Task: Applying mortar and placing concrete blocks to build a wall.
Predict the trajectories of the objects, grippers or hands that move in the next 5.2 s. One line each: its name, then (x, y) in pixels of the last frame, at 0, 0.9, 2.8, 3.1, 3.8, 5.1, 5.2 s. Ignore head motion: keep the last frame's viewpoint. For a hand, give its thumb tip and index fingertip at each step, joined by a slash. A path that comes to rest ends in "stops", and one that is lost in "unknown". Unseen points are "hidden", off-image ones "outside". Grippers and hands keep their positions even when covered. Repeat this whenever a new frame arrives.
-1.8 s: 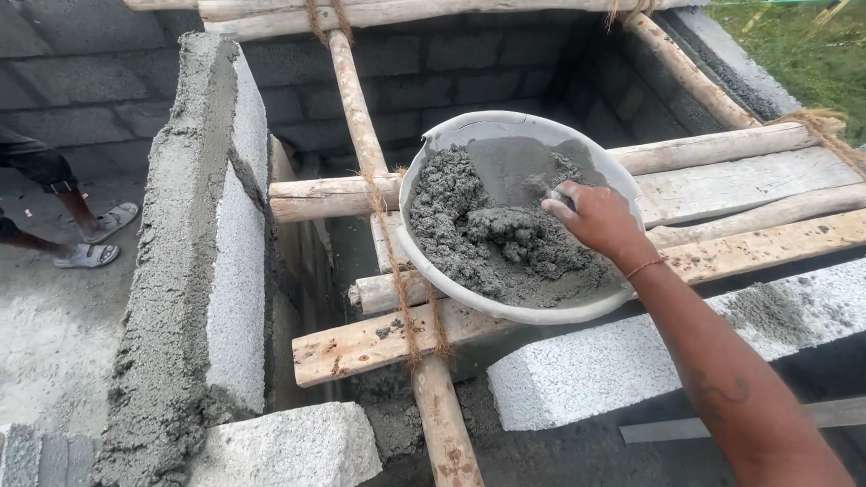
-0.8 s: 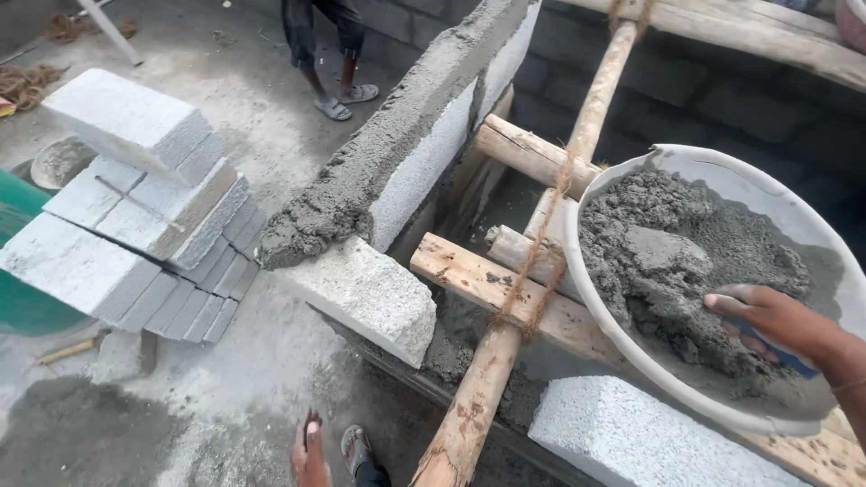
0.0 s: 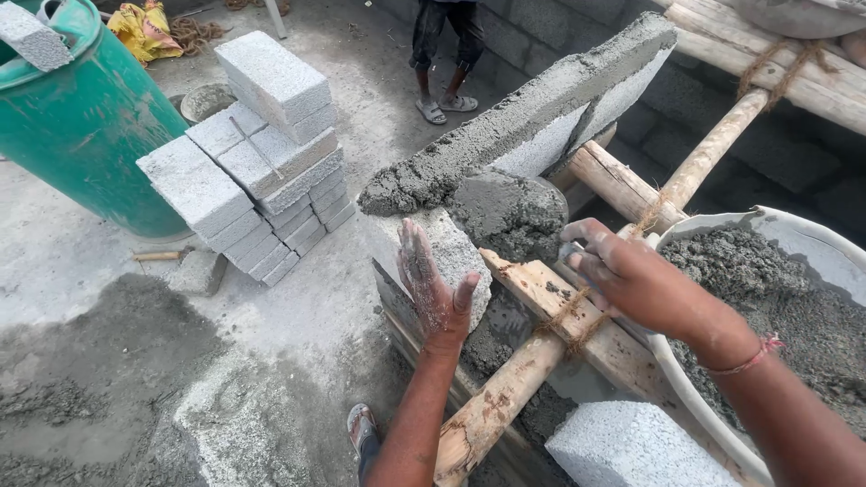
steel trowel with blue handle: (548, 230) (483, 304) (764, 343) (711, 309) (541, 200) (438, 223) (454, 233)
left hand: (474, 281)/(412, 230) (439, 252)/(393, 226) (394, 215)/(359, 194) (380, 222)/(359, 190) (396, 215)/(364, 193) (367, 206)/(347, 191) (375, 210)/(352, 196)
right hand: (561, 263)/(563, 247) (514, 322)/(504, 324) (793, 359)/(798, 358) unknown

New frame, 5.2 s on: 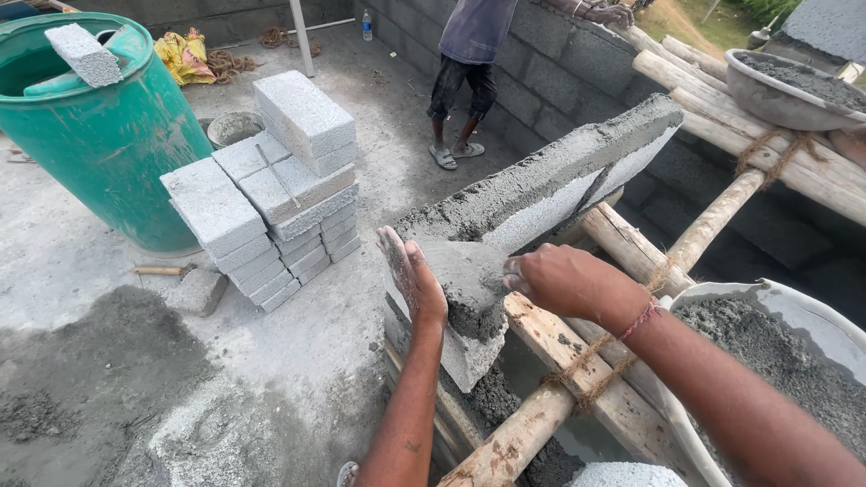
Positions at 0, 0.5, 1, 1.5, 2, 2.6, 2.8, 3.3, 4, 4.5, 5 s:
steel trowel with blue handle: (484, 275) (501, 338) (730, 364) (828, 365) outside outside outside (749, 452) (817, 480) outside outside
white mortar basin with chipped rim: (771, 372) (771, 372) (771, 372) (788, 430) (791, 418) (787, 424) (785, 425) (789, 429) (807, 443) (832, 454) (832, 454)
left hand: (411, 246)/(385, 230) (438, 277)/(394, 260) (535, 368)/(476, 301) (663, 382)/(617, 333) (675, 381)/(630, 321) (669, 388)/(632, 328) (673, 388)/(634, 330) (671, 389)/(631, 333) (666, 383)/(616, 331) outside/(608, 482) outside/(647, 482)
right hand: (503, 283)/(521, 286) (521, 356)/(513, 362) (745, 413)/(748, 409) (829, 390)/(856, 407) outside outside outside (776, 474)/outside (814, 477)/outside outside outside

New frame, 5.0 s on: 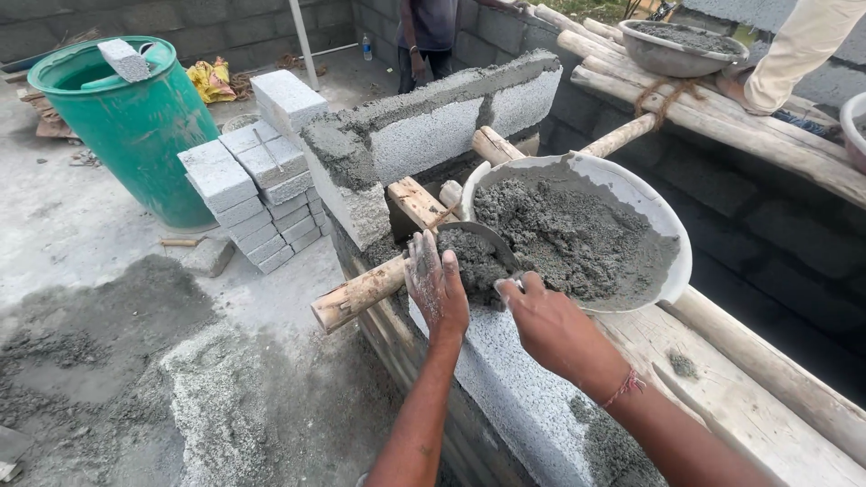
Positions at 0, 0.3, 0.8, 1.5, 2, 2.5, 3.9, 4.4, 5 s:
steel trowel with blue handle: (503, 257) (499, 294) (623, 220) (566, 221) (625, 227) (579, 252) (600, 393) (645, 384) (521, 299)
left hand: (449, 255)/(422, 232) (456, 259)/(426, 233) (434, 226)/(402, 200) (475, 213)/(458, 206) (486, 207)/(478, 206) (504, 191)/(495, 190) (542, 341)/(485, 296) (547, 350)/(482, 302) (468, 263)/(417, 246)
right hand: (528, 306)/(505, 282) (538, 351)/(515, 325) (635, 243)/(644, 235) (573, 238)/(584, 233) (628, 241)/(645, 253) (573, 252)/(581, 273) (629, 484)/(612, 430) (702, 426)/(670, 394) (559, 317)/(538, 307)

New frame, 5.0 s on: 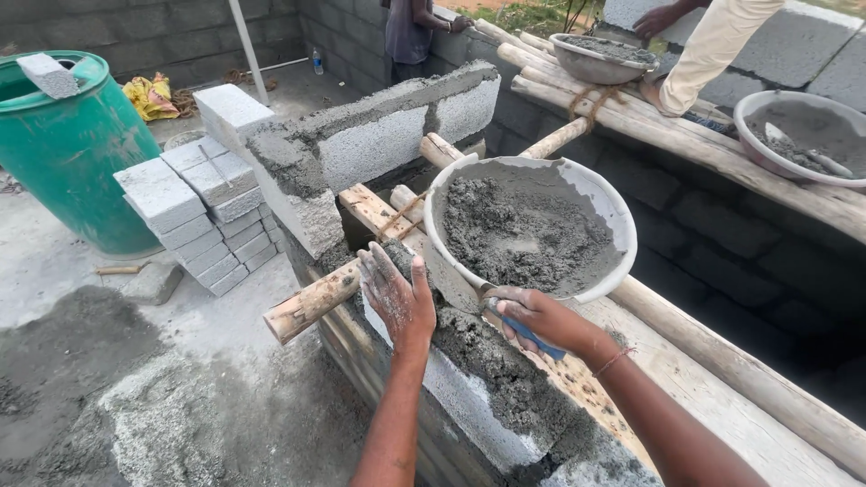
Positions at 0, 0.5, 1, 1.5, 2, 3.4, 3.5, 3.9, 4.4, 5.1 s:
steel trowel with blue handle: (468, 291) (451, 254) (429, 267) (520, 344) (582, 368) (519, 238) (505, 257) (547, 268) (534, 254) (696, 417)
left hand: (417, 260)/(368, 248) (375, 250)/(353, 235) (388, 270)/(363, 253) (473, 342)/(427, 311) (497, 378)/(440, 326) (454, 207)/(447, 200) (458, 201)/(452, 194) (466, 191)/(458, 185) (453, 195)/(438, 193) outside
right hand: (502, 303)/(485, 297) (480, 269)/(468, 259) (454, 262)/(456, 266) (554, 355)/(560, 353) (626, 386)/(616, 374) (533, 250)/(545, 259) (526, 265)/(539, 284) (554, 279)/(567, 301) (537, 250)/(541, 274) (711, 426)/(745, 476)

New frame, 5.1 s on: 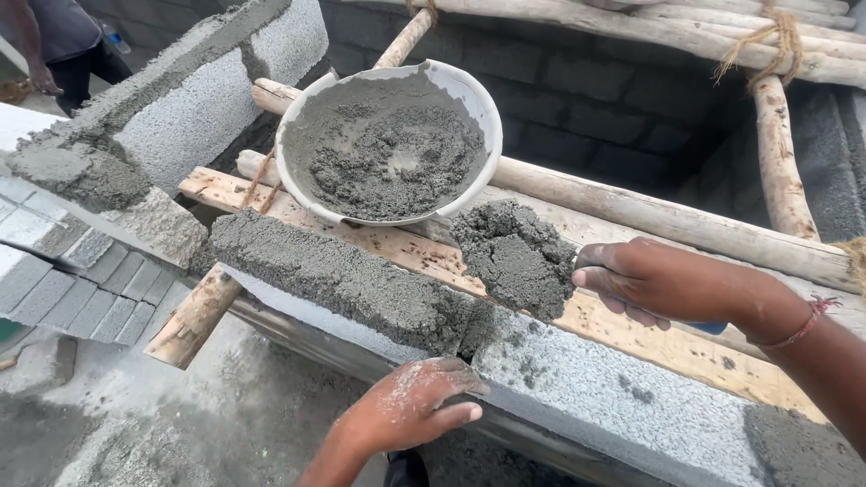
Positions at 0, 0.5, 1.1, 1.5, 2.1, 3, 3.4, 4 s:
steel trowel with blue handle: (558, 271) (549, 297) (592, 246) (481, 106) (433, 141) (453, 194) (461, 213) (414, 175)
white mortar basin with chipped rim: (388, 145) (388, 145) (388, 145) (394, 158) (413, 161) (422, 145) (427, 136) (429, 143)
left hand: (476, 411)/(480, 388) (500, 382)/(487, 380) (414, 310)/(413, 305) (308, 142)/(275, 120) (315, 107)/(312, 91) (332, 80)/(332, 55) (355, 62)/(354, 26) (354, 48)/(350, 30)
right hand: (569, 274)/(606, 303) (596, 364)/(592, 342) (634, 319)/(640, 286) (500, 131)/(507, 117) (456, 161)/(464, 162) (479, 208)/(482, 206) (467, 235)/(474, 236) (421, 180)/(420, 181)

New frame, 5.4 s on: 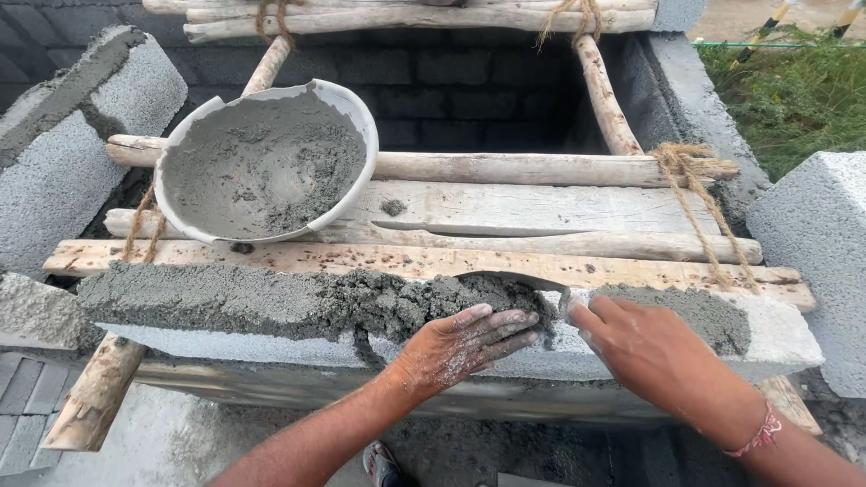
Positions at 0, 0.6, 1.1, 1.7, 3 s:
steel trowel with blue handle: (539, 284) (595, 274) (456, 263) (508, 282) (489, 290)
left hand: (493, 381)/(535, 341) (499, 389)/(533, 329) (434, 388)/(447, 337) (485, 386)/(513, 338) (497, 348)/(430, 310)
right hand: (596, 340)/(580, 319) (626, 350)/(630, 304) (495, 252)/(488, 249) (535, 271)/(521, 262) (527, 290)/(512, 273)

